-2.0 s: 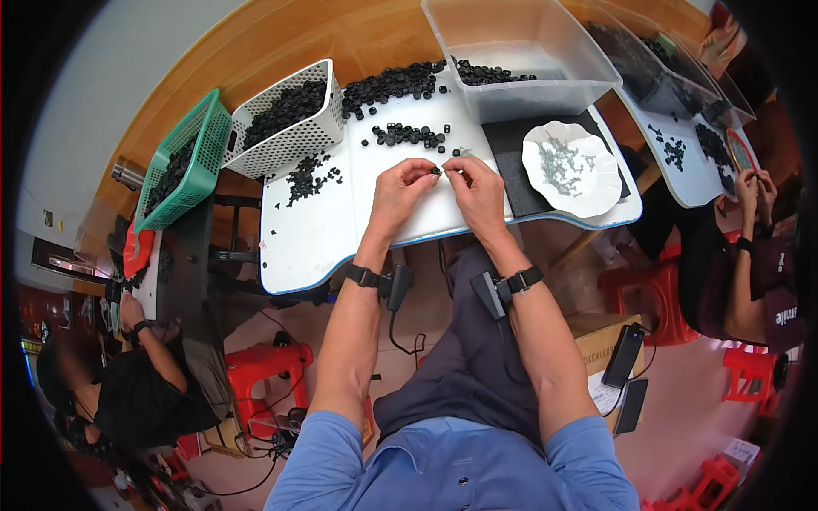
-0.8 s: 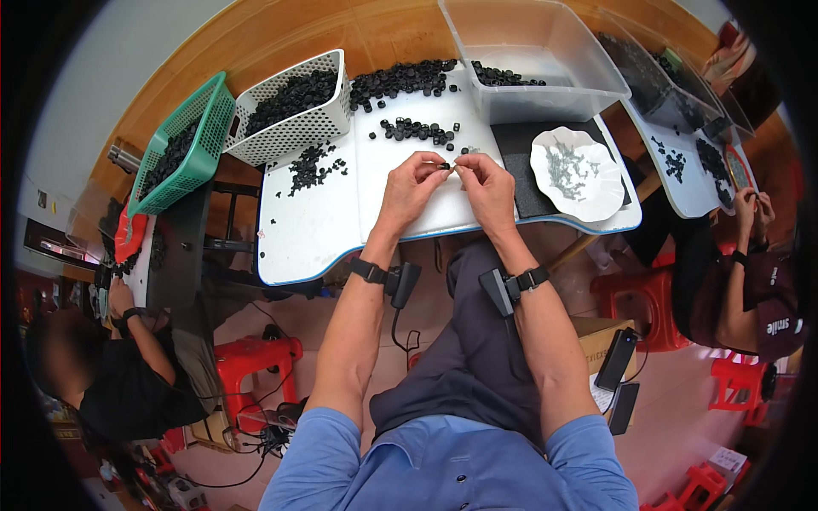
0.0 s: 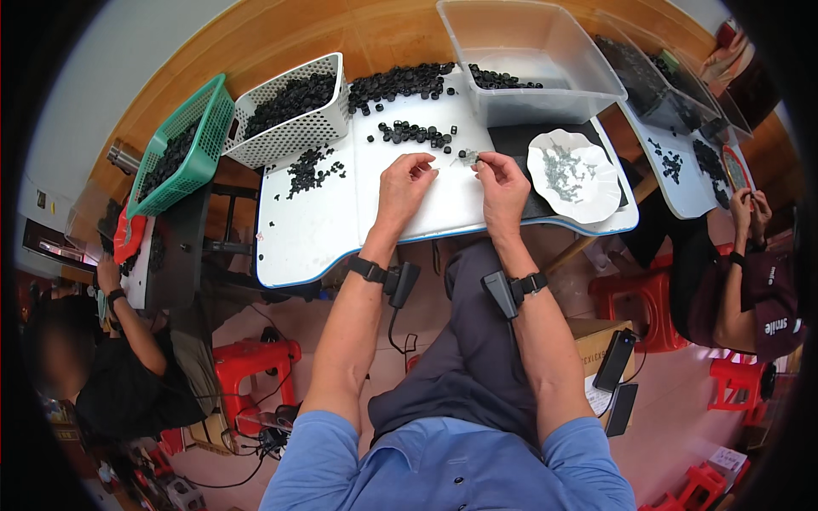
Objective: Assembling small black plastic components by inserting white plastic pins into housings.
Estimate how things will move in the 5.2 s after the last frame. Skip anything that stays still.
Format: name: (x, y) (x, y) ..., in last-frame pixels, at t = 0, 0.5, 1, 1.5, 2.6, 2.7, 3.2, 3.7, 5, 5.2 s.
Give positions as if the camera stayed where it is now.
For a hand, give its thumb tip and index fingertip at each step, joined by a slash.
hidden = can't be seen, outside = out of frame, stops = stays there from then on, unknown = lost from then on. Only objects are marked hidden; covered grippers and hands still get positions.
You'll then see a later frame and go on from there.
small black plastic housing: hidden hidden hidden (441, 170) (443, 173) (445, 172) (444, 174) (443, 176) (417, 163) hidden
left hand: (434, 172)/(431, 159) (429, 159)/(428, 147) (425, 150)/(423, 135) (439, 179)/(435, 166) (443, 182)/(441, 168) (444, 181)/(442, 168) (446, 182)/(442, 169) (444, 182)/(439, 169) (417, 158)/(417, 152) (326, 97)/(309, 77)
right hand: (476, 163)/(477, 155) (475, 163)/(476, 156) (470, 167)/(471, 158) (457, 174)/(458, 167) (455, 175)/(454, 168) (456, 174)/(454, 168) (456, 174)/(454, 168) (453, 177)/(450, 172) (466, 175)/(465, 167) (462, 175)/(461, 167)

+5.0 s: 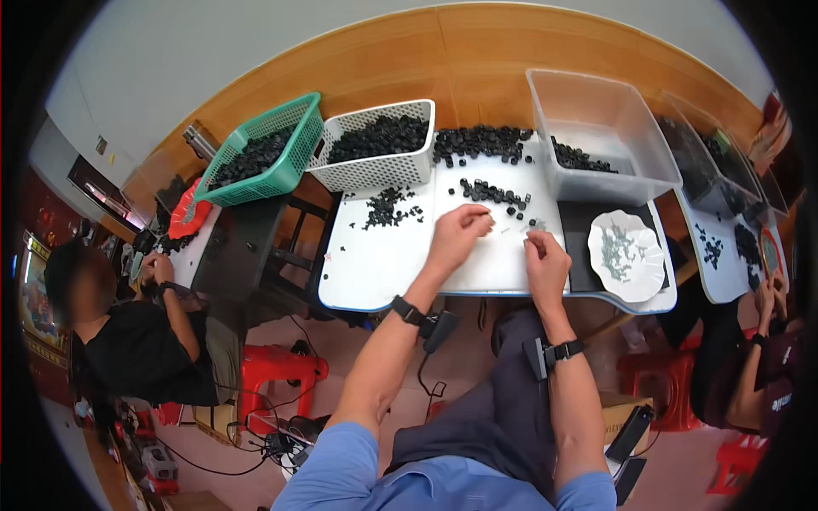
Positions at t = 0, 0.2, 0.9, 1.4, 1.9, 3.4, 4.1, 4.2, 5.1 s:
small black plastic housing: hidden hidden (507, 211) (507, 211) (507, 211) (495, 226) stops
left hand: (489, 215)/(489, 209) (416, 140)/(403, 117) (502, 213)/(506, 199) (498, 217)/(496, 205) (495, 216)/(496, 200) (500, 234)/(498, 221) stops

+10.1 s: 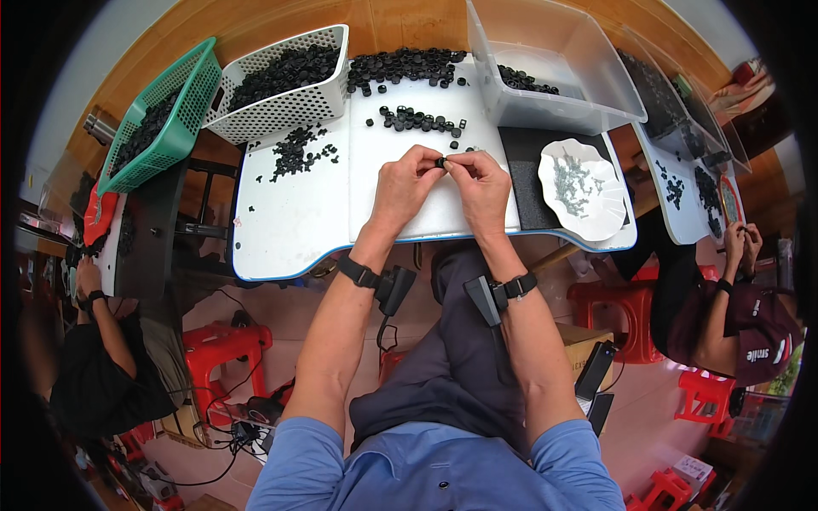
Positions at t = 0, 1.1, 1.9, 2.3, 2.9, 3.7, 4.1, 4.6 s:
right hand: (449, 163)/(451, 161) (444, 165)/(445, 161) (450, 163)/(445, 159) (447, 164)/(446, 161) (466, 153)/(466, 150) (443, 167)/(444, 164) (451, 161)/(451, 160) (451, 167)/(452, 167)

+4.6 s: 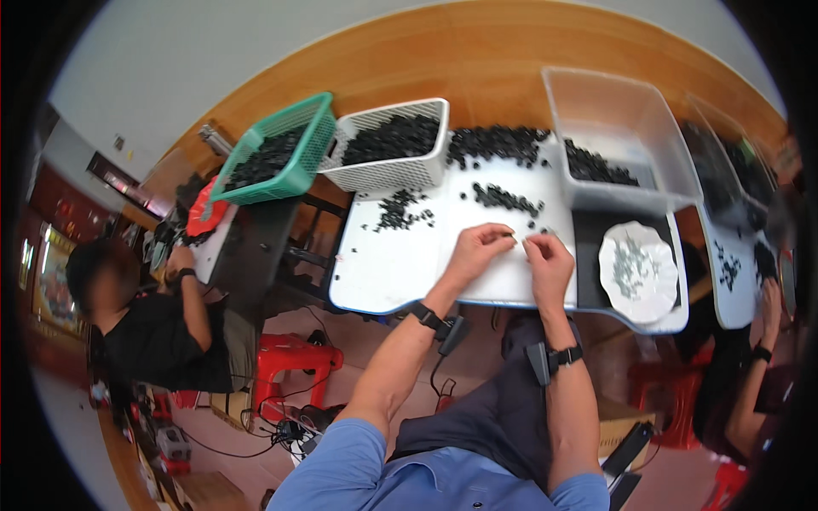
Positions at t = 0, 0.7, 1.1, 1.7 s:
small black plastic housing: (532, 225) (532, 225) (524, 228) (513, 233)
left hand: (509, 240)/(511, 234) (480, 194)/(481, 183) (525, 230)/(524, 218) (509, 237)/(511, 230)
right hand: (526, 242)/(527, 242) (544, 234)/(547, 232) (545, 236)/(546, 234) (543, 236)/(537, 234)

